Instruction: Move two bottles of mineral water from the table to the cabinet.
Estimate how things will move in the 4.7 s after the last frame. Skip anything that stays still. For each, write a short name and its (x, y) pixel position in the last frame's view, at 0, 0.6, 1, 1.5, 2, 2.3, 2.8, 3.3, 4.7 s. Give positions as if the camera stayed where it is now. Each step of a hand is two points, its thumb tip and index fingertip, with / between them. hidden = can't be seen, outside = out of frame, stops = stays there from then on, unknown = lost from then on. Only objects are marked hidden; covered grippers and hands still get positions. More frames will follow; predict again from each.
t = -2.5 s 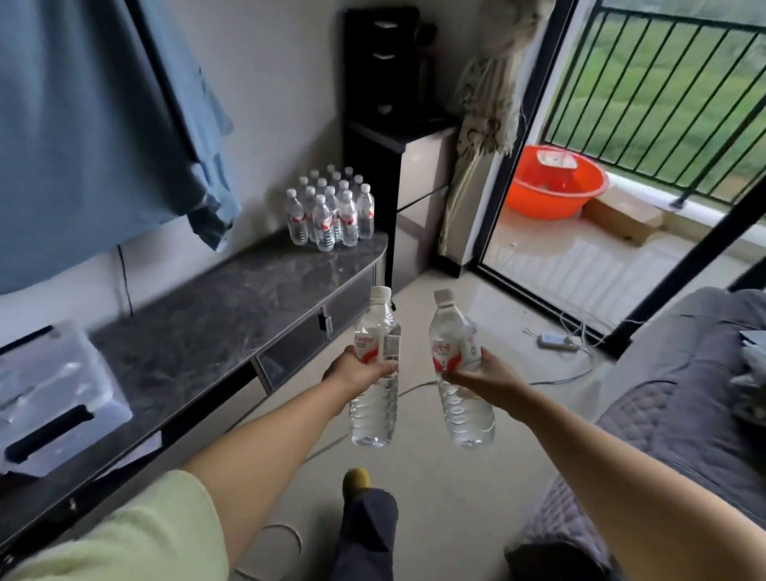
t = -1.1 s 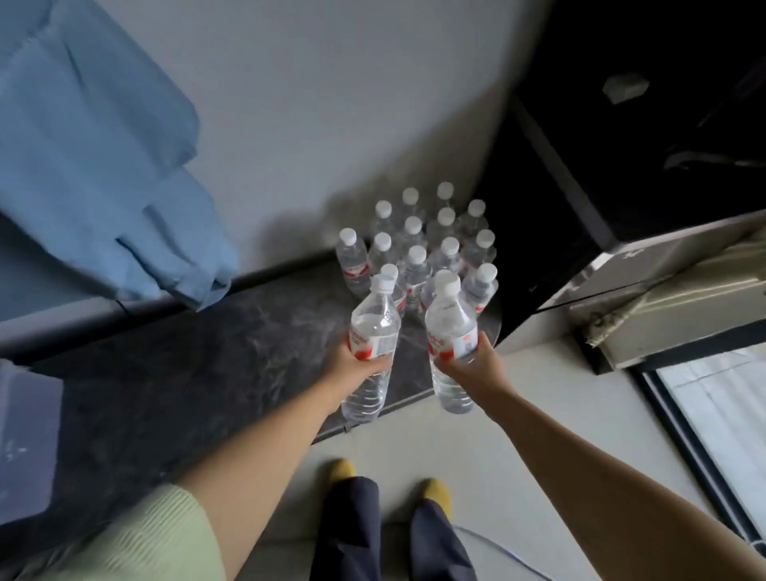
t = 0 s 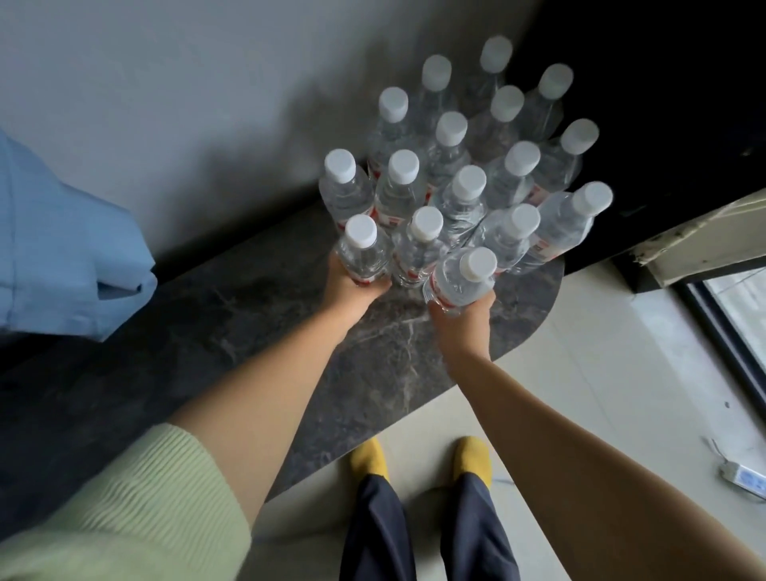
clear water bottle with red label: (363, 254) (375, 269) (375, 269) (375, 269) hidden hidden hidden hidden hidden
clear water bottle with red label: (458, 283) (475, 293) (475, 293) (475, 293) (475, 293) hidden hidden hidden hidden
left hand: (396, 278)/(364, 243) (436, 260)/(372, 191) (592, 305)/(521, 268) (514, 513)/(401, 419) unknown
right hand: (428, 298)/(474, 279) (540, 296)/(568, 231) outside outside unknown

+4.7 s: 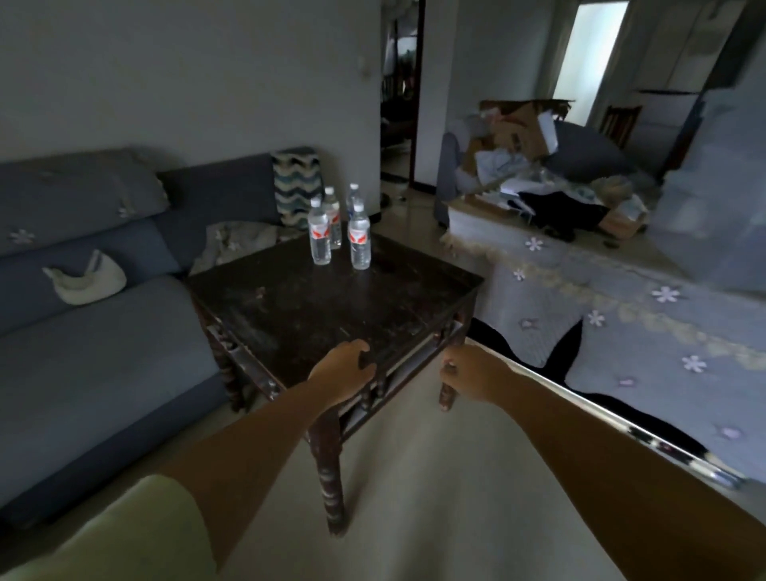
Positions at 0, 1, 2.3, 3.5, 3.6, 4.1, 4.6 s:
clear water bottle with red label: (320, 234) (320, 234) (323, 237) (397, 219) (412, 221) (531, 245) (713, 325)
clear water bottle with red label: (359, 237) (359, 237) (357, 237) (438, 212) (455, 218) (585, 252) outside
left hand: (372, 365)/(365, 349) (356, 264)/(343, 263) (334, 237)/(319, 240) (408, 220)/(396, 220) (422, 222)/(413, 223) (540, 253)/(535, 250) (729, 341)/(724, 338)
right hand: (442, 370)/(446, 372) (390, 251)/(391, 246) (357, 247)/(355, 242) (429, 218)/(433, 220) (446, 226)/(450, 227) (570, 262)/(575, 261) outside

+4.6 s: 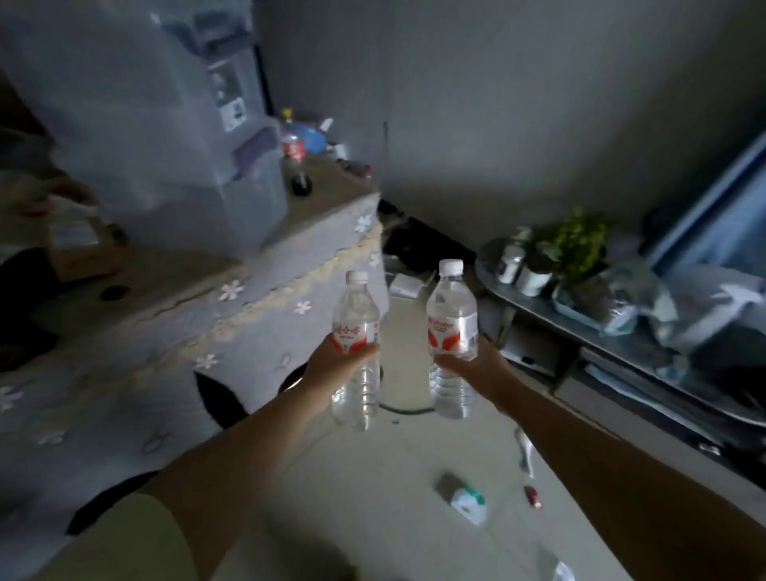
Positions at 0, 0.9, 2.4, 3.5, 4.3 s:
clear water bottle with red label: (356, 351) outside hidden hidden outside
clear water bottle with red label: (451, 340) outside hidden hidden outside
left hand: (379, 350)/(369, 347) outside unknown
right hand: (432, 359)/(440, 341) outside unknown

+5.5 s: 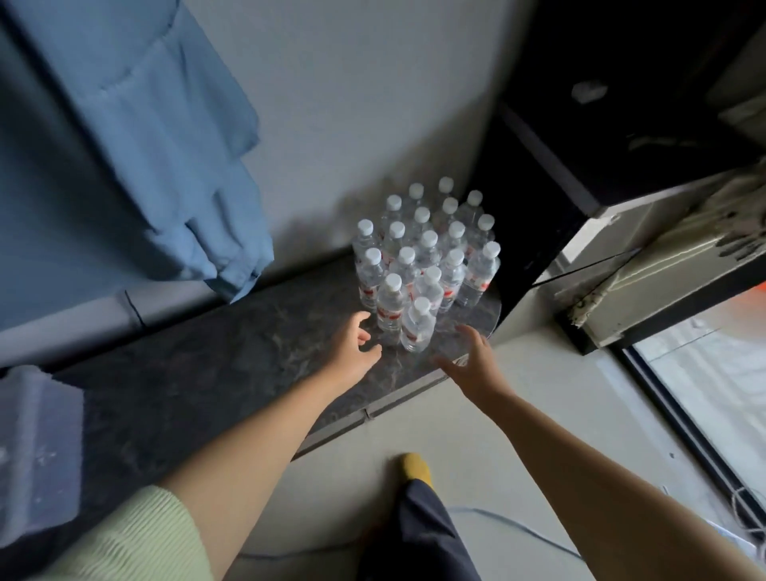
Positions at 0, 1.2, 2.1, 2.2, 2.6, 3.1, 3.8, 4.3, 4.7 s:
left hand: (379, 346)/(367, 314) outside unknown
right hand: (433, 360)/(455, 326) outside/(271, 541) unknown

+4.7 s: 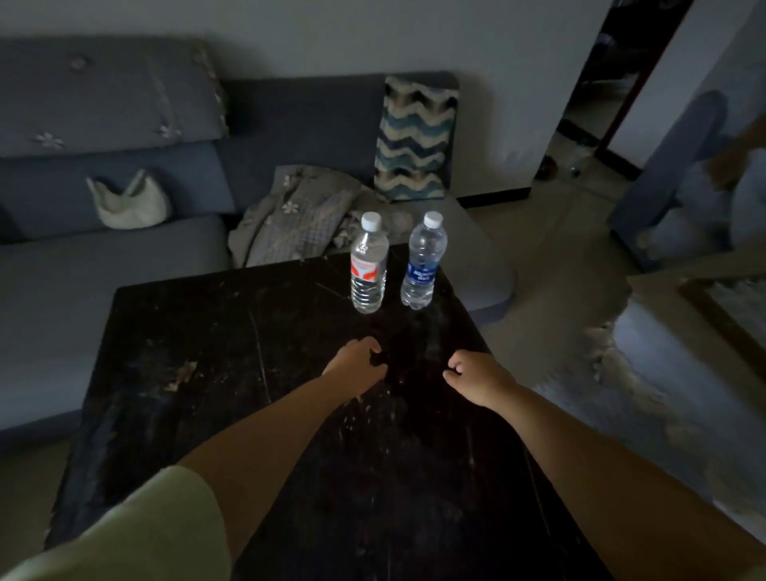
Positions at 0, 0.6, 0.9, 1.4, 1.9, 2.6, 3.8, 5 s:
clear water bottle with red label: (369, 265) (363, 262) (362, 266) (379, 313) (456, 409) outside hidden hidden
clear water bottle with blue label: (423, 262) (423, 259) (428, 260) (460, 298) (571, 454) hidden hidden hidden
left hand: (386, 367)/(376, 349) (386, 277)/(344, 258) (382, 278)/(357, 268) (396, 315)/(368, 307) (482, 426)/(451, 388) outside unknown
right hand: (442, 370)/(450, 365) (400, 273)/(426, 255) (406, 273)/(423, 261) (437, 308)/(453, 295) (530, 443)/(555, 430) outside unknown

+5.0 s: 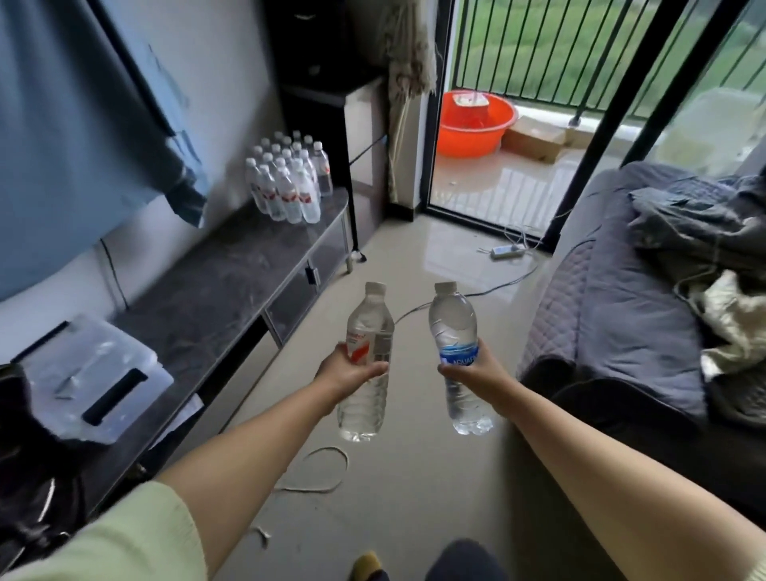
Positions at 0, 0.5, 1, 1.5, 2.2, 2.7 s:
clear water bottle with red label: (365, 363) (390, 242) (366, 189) (336, 167) (323, 179) (322, 191)
clear water bottle with blue label: (460, 359) (462, 238) (424, 174) (376, 144) (335, 168) (329, 182)
left hand: (390, 366)/(369, 352) (411, 234)/(390, 242) (380, 187)/(369, 186) (347, 163)/(334, 167) (335, 177)/(320, 179) (328, 189)/(313, 196)
right hand: (435, 370)/(448, 348) (450, 245)/(454, 236) (417, 182)/(418, 176) (371, 152)/(371, 144) (334, 175)/(332, 170) (328, 188)/(328, 184)

